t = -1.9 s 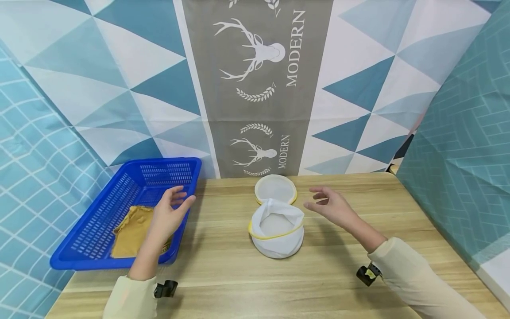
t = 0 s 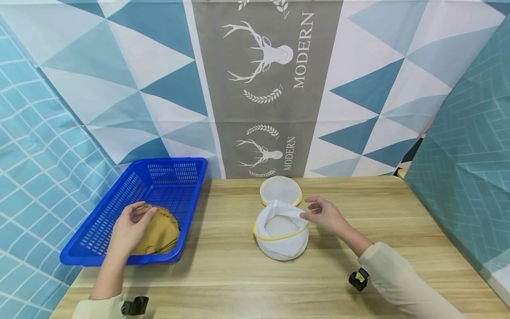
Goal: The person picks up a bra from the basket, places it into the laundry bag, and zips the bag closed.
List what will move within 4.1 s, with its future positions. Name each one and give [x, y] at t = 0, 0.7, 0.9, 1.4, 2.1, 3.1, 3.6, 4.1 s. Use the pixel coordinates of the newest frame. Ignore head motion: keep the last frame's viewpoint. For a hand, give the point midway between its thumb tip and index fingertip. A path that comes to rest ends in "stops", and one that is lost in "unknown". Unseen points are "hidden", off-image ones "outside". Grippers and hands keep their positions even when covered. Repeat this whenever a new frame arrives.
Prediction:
left hand: [141, 207] [128, 211] [126, 211] [122, 212] [119, 214] [127, 221] [128, 224] [130, 226]
right hand: [300, 209] [298, 212] [297, 213] [296, 215] stops

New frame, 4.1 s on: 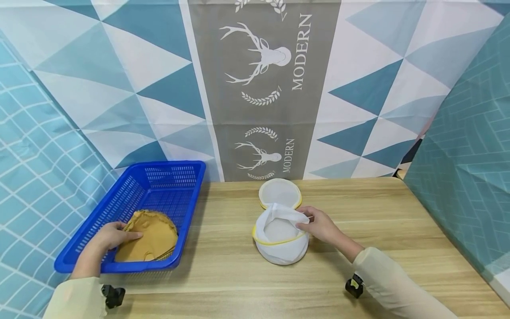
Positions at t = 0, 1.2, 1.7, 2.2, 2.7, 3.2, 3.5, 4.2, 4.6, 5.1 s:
mustard yellow bra: [148, 237] [148, 236] [141, 231] [137, 223] [133, 213] [141, 209] [146, 207] [157, 199] [165, 197] [180, 194]
left hand: [126, 231] [132, 228] [122, 224] [116, 219] [111, 208] [117, 201] [122, 197] [134, 190] [142, 188] [159, 186]

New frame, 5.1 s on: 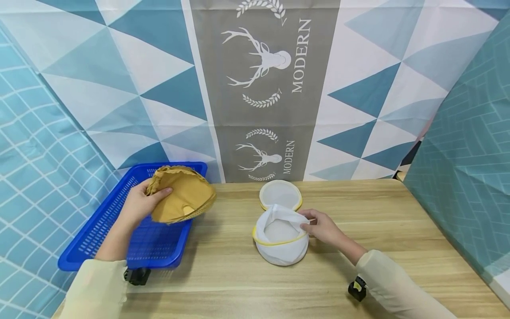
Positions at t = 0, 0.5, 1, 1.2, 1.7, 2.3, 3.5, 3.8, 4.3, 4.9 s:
mustard yellow bra: [182, 194] [190, 191] [200, 193] [203, 194] [211, 196] [225, 197] [255, 203] [261, 205] [272, 208] [279, 212]
left hand: [161, 186] [171, 182] [180, 183] [183, 183] [193, 186] [209, 191] [238, 194] [244, 197] [255, 200] [261, 203]

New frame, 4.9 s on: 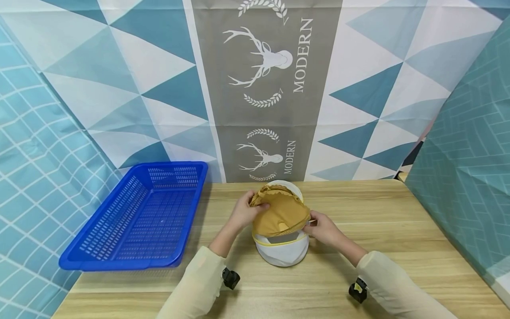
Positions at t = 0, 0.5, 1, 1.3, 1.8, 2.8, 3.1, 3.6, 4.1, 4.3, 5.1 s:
mustard yellow bra: [280, 212] [280, 216] [280, 218] [279, 219] [278, 223] stops
left hand: [262, 203] [264, 207] [264, 209] [264, 210] [264, 212] [264, 216] [265, 216] [266, 214] [269, 217] [269, 218] [262, 221]

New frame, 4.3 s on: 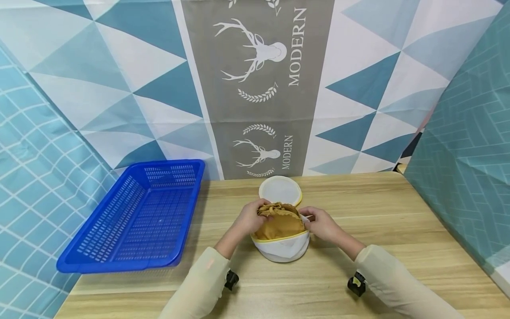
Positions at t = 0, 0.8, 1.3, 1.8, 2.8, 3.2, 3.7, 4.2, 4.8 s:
left hand: [267, 215] [260, 218] [253, 222] [251, 217] [254, 209] stops
right hand: [297, 220] [297, 220] [296, 218] [294, 214] [292, 216] [292, 210] [291, 210] [288, 216] [290, 216]

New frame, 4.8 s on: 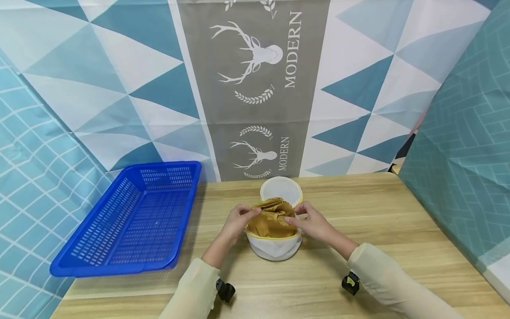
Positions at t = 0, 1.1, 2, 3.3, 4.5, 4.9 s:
left hand: [252, 211] [259, 220] [261, 225] stops
right hand: [287, 217] [280, 220] [279, 230] [279, 228] [280, 231] [282, 233]

